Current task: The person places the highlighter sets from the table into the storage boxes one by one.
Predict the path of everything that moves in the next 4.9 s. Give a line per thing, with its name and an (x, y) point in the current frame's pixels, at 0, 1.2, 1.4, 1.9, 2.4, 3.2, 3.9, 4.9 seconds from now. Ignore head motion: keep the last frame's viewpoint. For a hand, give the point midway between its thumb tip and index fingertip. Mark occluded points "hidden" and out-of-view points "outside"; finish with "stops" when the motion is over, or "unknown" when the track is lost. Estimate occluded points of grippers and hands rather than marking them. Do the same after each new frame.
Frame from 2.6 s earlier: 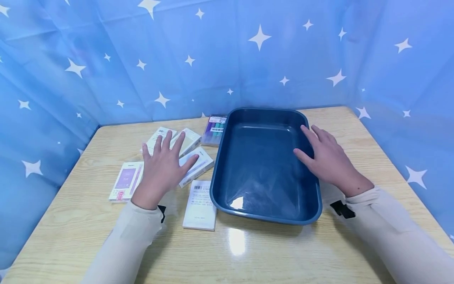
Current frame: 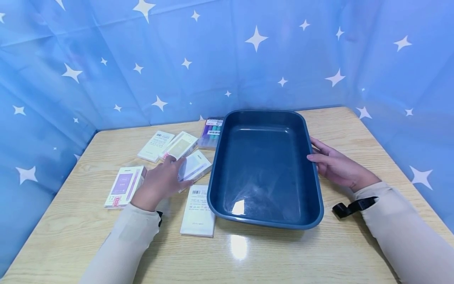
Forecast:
left hand: (194, 171) (194, 170) (194, 170) (193, 170) (193, 170) (193, 170) (193, 166) (197, 156)

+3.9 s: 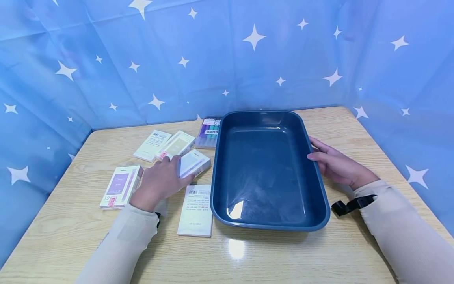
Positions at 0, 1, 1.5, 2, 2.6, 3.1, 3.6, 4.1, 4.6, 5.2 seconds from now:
white and lavender highlighter box: (189, 165) (191, 159) (193, 157) (196, 156) (201, 156) (205, 156) (208, 157) (211, 159) (212, 160) (215, 161)
left hand: (190, 166) (194, 156) (196, 153) (200, 152) (204, 155) (210, 158) (213, 160) (217, 162) (217, 163) (218, 166)

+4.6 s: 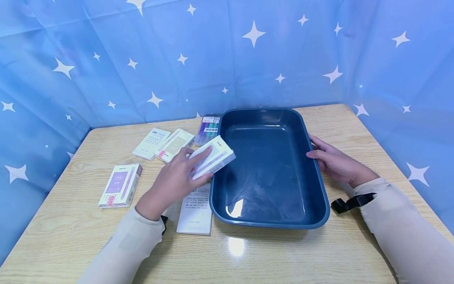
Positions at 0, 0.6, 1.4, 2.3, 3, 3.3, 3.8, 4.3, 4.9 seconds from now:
white and lavender highlighter box: (211, 158) (214, 160) (220, 160) (220, 160) (222, 162) (223, 162) (228, 165) (232, 169) (235, 172)
left hand: (217, 161) (217, 164) (226, 165) (227, 164) (231, 165) (231, 166) (235, 170) (239, 173) (241, 177)

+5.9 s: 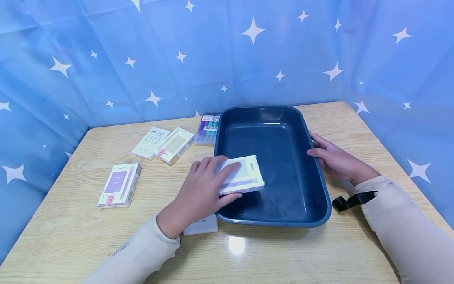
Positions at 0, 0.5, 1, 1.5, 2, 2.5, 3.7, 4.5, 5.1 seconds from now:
white and lavender highlighter box: (240, 175) (242, 179) (244, 183) (245, 186) (247, 188) (247, 191) (246, 193) (250, 197) (250, 197)
left hand: (246, 180) (249, 184) (252, 189) (253, 191) (255, 194) (255, 199) (252, 199) stops

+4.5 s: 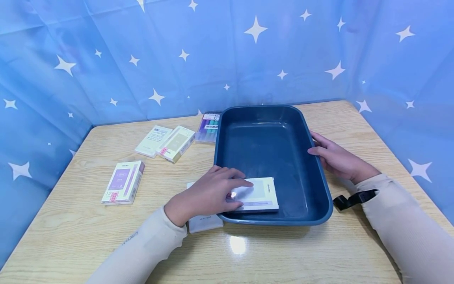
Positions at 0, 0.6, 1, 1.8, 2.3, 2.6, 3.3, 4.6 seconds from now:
white highlighter box with barcode and text: (206, 223) (206, 223) (206, 223) (206, 223) (206, 223) (206, 223) (206, 223) (204, 206)
left hand: (253, 196) (253, 194) (251, 191) (227, 169) (212, 180) (213, 186) (210, 191) (215, 205)

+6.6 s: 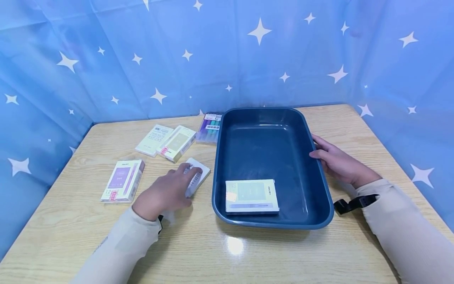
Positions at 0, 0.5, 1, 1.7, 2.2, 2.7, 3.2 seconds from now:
white highlighter box with barcode and text: (190, 181) (190, 180) (190, 180) (189, 180) (190, 179) (191, 172) (192, 164)
left hand: (201, 186) (201, 179) (200, 180) (200, 180) (200, 178) (201, 170) (202, 163)

